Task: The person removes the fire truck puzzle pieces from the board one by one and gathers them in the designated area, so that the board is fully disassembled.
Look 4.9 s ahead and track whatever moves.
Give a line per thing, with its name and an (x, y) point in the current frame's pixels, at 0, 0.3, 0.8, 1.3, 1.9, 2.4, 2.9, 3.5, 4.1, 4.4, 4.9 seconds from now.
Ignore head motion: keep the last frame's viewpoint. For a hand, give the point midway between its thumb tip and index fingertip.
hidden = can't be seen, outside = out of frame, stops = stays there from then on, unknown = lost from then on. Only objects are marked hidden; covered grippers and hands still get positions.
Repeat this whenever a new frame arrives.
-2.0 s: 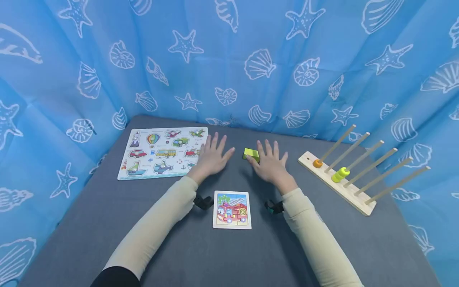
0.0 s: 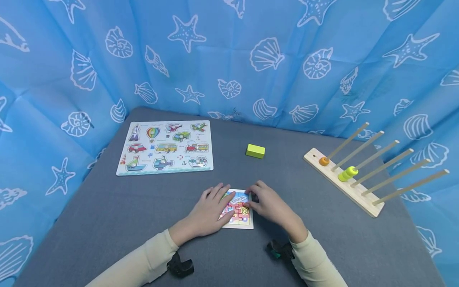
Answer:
left hand: (239, 202) (239, 202) (239, 202) (239, 202) (241, 205) (244, 209) (245, 212) (245, 211) (244, 212) (242, 211) (241, 209)

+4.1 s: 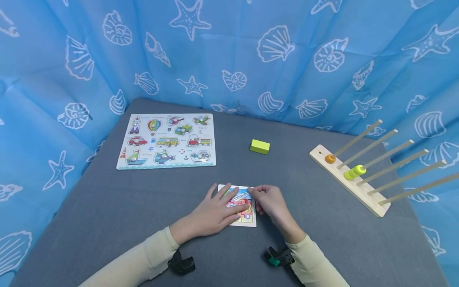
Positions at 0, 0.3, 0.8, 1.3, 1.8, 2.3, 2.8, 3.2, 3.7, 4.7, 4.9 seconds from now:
blue and white ladder jigsaw piece: (246, 194) (246, 194) (246, 194) (246, 194) (247, 193) (247, 193) (253, 188) (287, 183) (306, 196) stops
right hand: (254, 193) (254, 191) (254, 191) (255, 191) (255, 192) (255, 191) (263, 185) (296, 181) (314, 194) (314, 197) (311, 193)

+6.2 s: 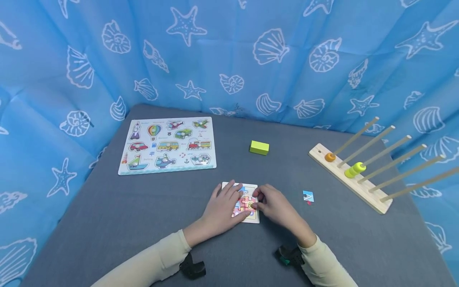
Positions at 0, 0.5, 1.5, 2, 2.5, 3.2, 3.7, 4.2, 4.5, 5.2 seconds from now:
red jigsaw piece with yellow hose: (250, 203) (249, 202) (249, 202) (271, 198) (311, 211) stops
right hand: (258, 201) (257, 199) (255, 196) (277, 193) (318, 205) (315, 212) (316, 212) (268, 213) (257, 210) (256, 212)

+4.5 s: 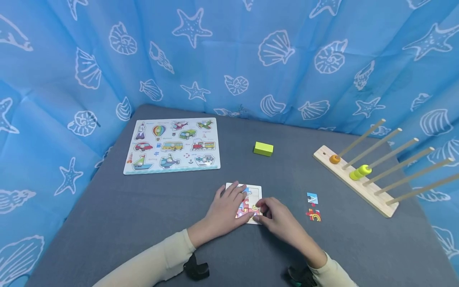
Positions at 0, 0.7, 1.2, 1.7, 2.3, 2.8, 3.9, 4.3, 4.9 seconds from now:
red and yellow wheel jigsaw piece: (255, 214) (255, 214) (254, 211) (254, 211) (305, 228) (318, 237) stops
right hand: (261, 211) (260, 214) (262, 213) (261, 212) (313, 225) (328, 235) (323, 235) (289, 211) (255, 196)

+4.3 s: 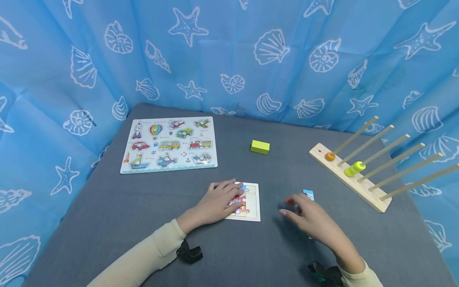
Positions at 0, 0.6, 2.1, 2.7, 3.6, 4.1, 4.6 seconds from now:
blue sky jigsaw piece with green tab: (244, 188) (244, 188) (242, 188) (241, 188) (266, 185) (289, 189) (289, 190)
left hand: (248, 199) (247, 193) (246, 190) (245, 190) (246, 191) stops
right hand: (286, 207) (252, 193) (249, 193) (249, 192) (277, 184) (301, 190) (310, 183)

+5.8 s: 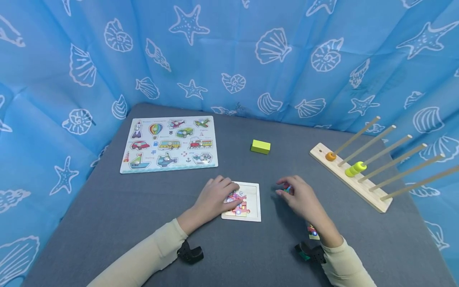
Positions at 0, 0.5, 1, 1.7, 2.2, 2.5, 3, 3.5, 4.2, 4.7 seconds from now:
green tree jigsaw piece: (232, 191) (232, 191) (232, 191) (232, 191) (230, 189) (231, 189) (230, 188) (263, 180) (276, 188) (276, 189)
right hand: (281, 188) (248, 197) (242, 193) (241, 192) (240, 187) (240, 185) (240, 185) (272, 177) (286, 185) (289, 181)

